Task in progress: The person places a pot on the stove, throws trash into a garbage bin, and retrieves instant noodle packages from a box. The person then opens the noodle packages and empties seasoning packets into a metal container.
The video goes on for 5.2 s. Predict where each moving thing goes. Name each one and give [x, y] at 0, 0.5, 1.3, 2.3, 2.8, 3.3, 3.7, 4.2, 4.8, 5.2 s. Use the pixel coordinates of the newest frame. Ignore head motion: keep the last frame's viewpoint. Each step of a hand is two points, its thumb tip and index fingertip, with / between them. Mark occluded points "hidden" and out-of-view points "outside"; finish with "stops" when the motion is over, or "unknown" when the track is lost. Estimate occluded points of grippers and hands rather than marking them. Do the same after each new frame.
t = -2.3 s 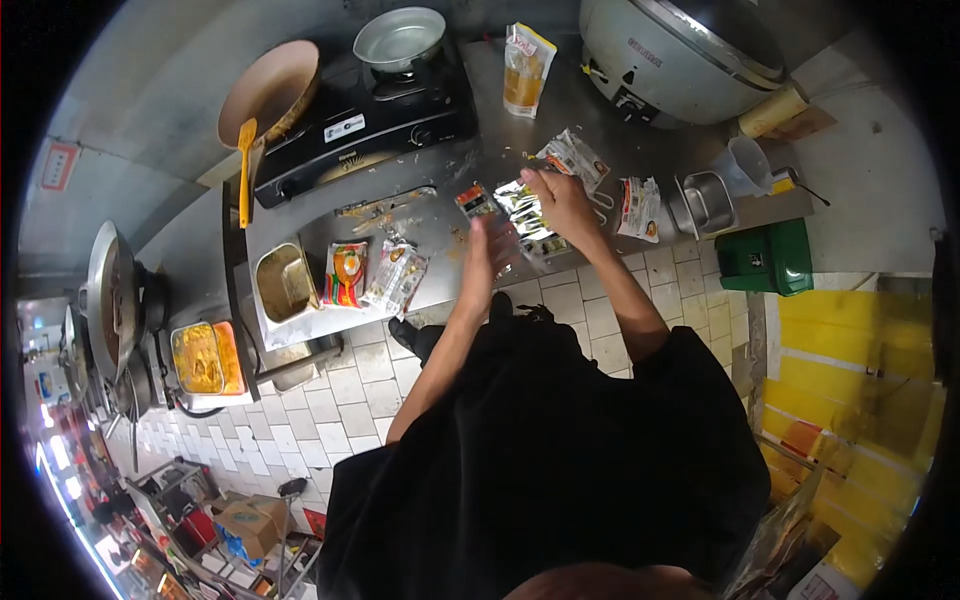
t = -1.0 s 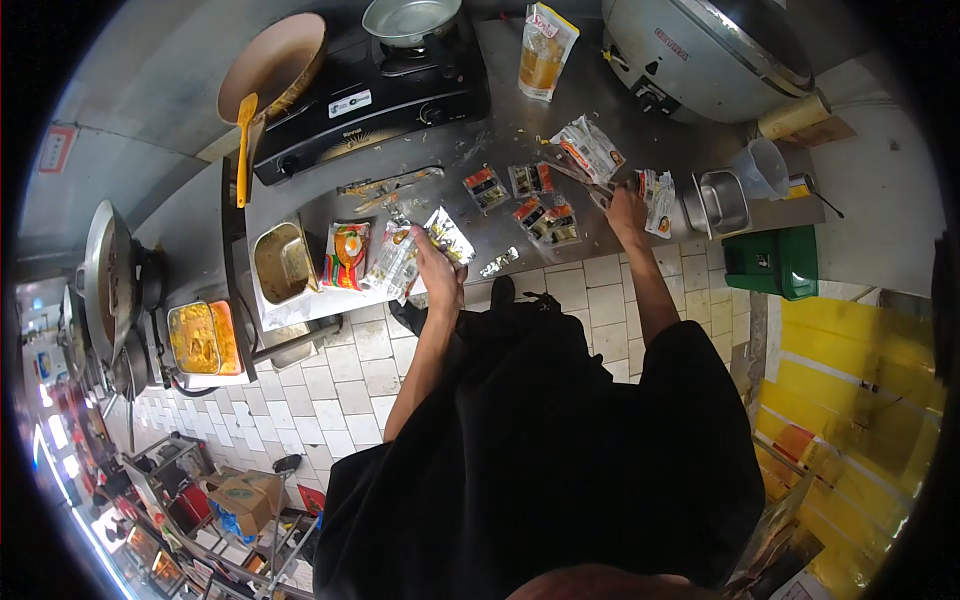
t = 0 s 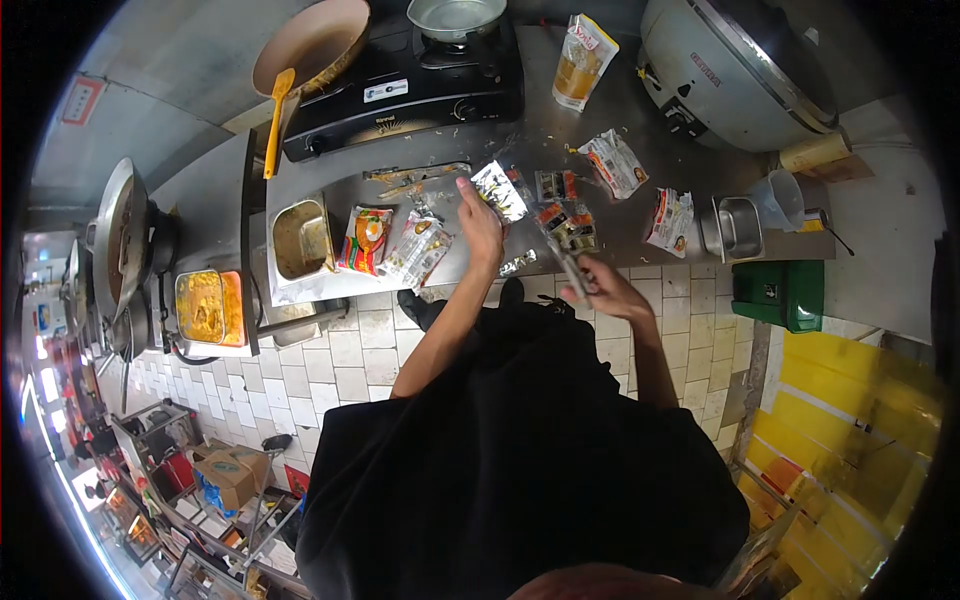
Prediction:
silver foil seasoning packets: [499, 192] [489, 192] [489, 203] [477, 213] [452, 223] [331, 249] [285, 229] stops
metal scissors: [566, 261] [538, 253] [525, 258] [496, 240] [480, 240] [466, 217] [449, 221] stops
left hand: [460, 178]/[493, 199] [448, 182]/[479, 210] [451, 192]/[480, 219] [443, 203]/[475, 214] [427, 210]/[456, 227] [303, 238]/[337, 242] [292, 230]/[278, 231] [288, 234]/[274, 226] [292, 239]/[275, 229] [283, 240]/[273, 232]
right hand: [563, 290]/[579, 277] [532, 285]/[550, 277] [517, 283]/[537, 278] [492, 259]/[516, 269] [475, 255]/[500, 264] [473, 243]/[488, 239] [302, 225]/[305, 214] [282, 227]/[276, 219] [281, 229]/[283, 220] [290, 231]/[291, 225]

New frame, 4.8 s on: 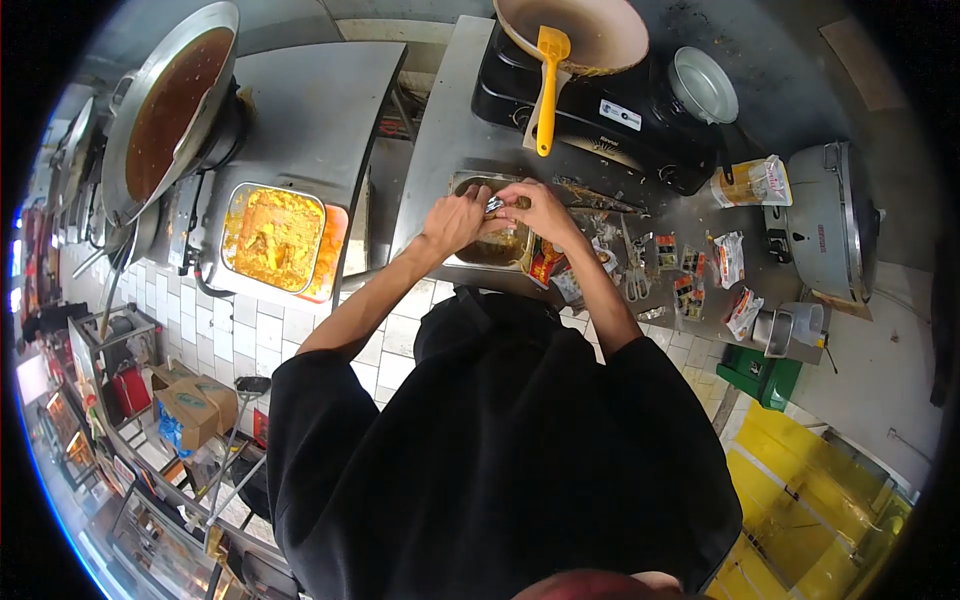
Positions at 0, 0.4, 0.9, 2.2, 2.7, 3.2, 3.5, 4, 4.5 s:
left hand: [509, 226]/[479, 198] [499, 221]/[479, 203] [481, 217]/[477, 201] [481, 219]/[476, 210] [484, 222]/[480, 211] [487, 225]/[483, 215] [489, 229]/[485, 218] [475, 230]/[473, 218] [471, 229]/[472, 219]
right hand: [501, 208]/[502, 197] [504, 213]/[505, 206] [510, 201]/[511, 179] [505, 210]/[505, 204] [509, 202]/[510, 186] [494, 235]/[485, 198] [506, 221]/[507, 218] [504, 216]/[505, 211] [498, 220]/[501, 216]

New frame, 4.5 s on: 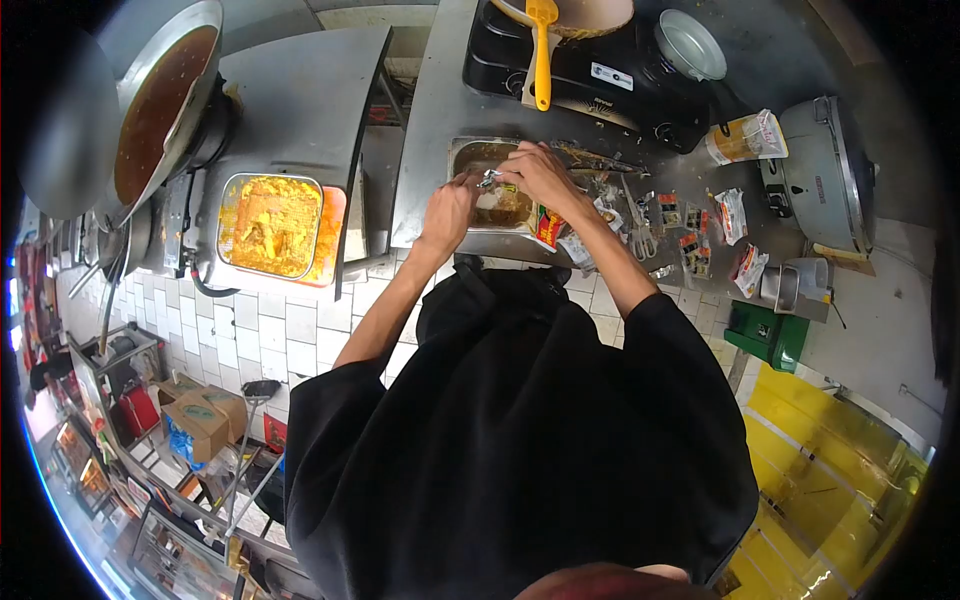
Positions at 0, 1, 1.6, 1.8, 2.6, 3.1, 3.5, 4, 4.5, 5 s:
left hand: [475, 191]/[475, 182] [486, 187]/[479, 180] [481, 183]/[477, 173] [485, 183]/[482, 172] [470, 180]/[476, 170] [486, 185]/[486, 174] [481, 195]/[474, 182] [479, 185]/[479, 180] [476, 181]/[479, 171] [475, 189]/[474, 158]

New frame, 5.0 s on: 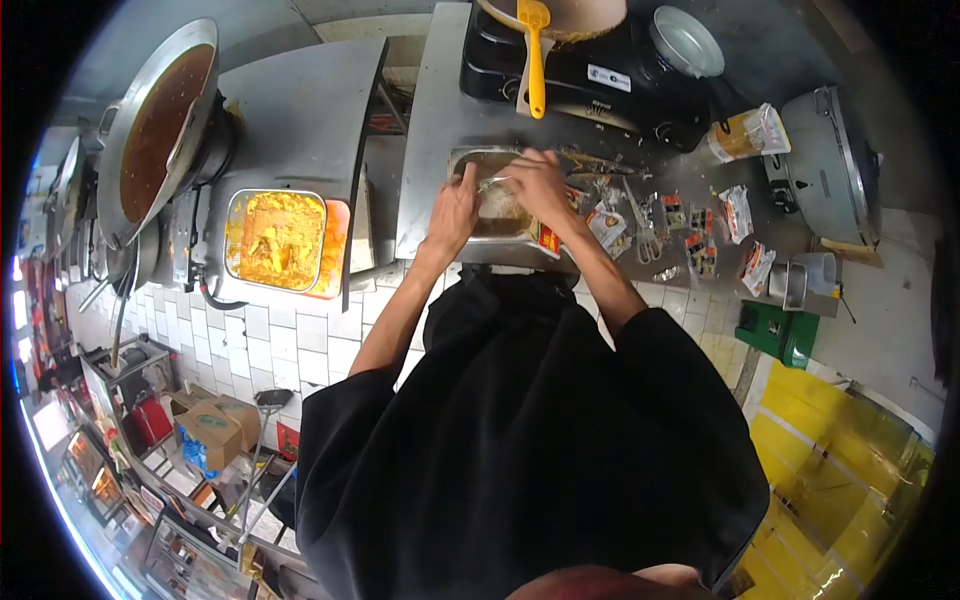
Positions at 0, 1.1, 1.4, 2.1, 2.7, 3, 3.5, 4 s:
silver foil seasoning packets: [490, 180] [488, 187] [488, 176] [481, 194] [488, 191] [494, 197] [496, 198] [611, 204]
left hand: [475, 199]/[472, 169] [475, 191]/[480, 168] [469, 198]/[472, 175] [473, 183]/[477, 180] [480, 183]/[480, 181] [481, 186]/[483, 183] [484, 187]/[481, 185] [538, 177]/[525, 156]
right hand: [500, 189]/[500, 187] [505, 178]/[507, 179] [505, 180]/[508, 179] [500, 181]/[500, 178] [496, 183]/[497, 181] [506, 183]/[503, 181] [504, 185]/[503, 181] [628, 208]/[624, 193]

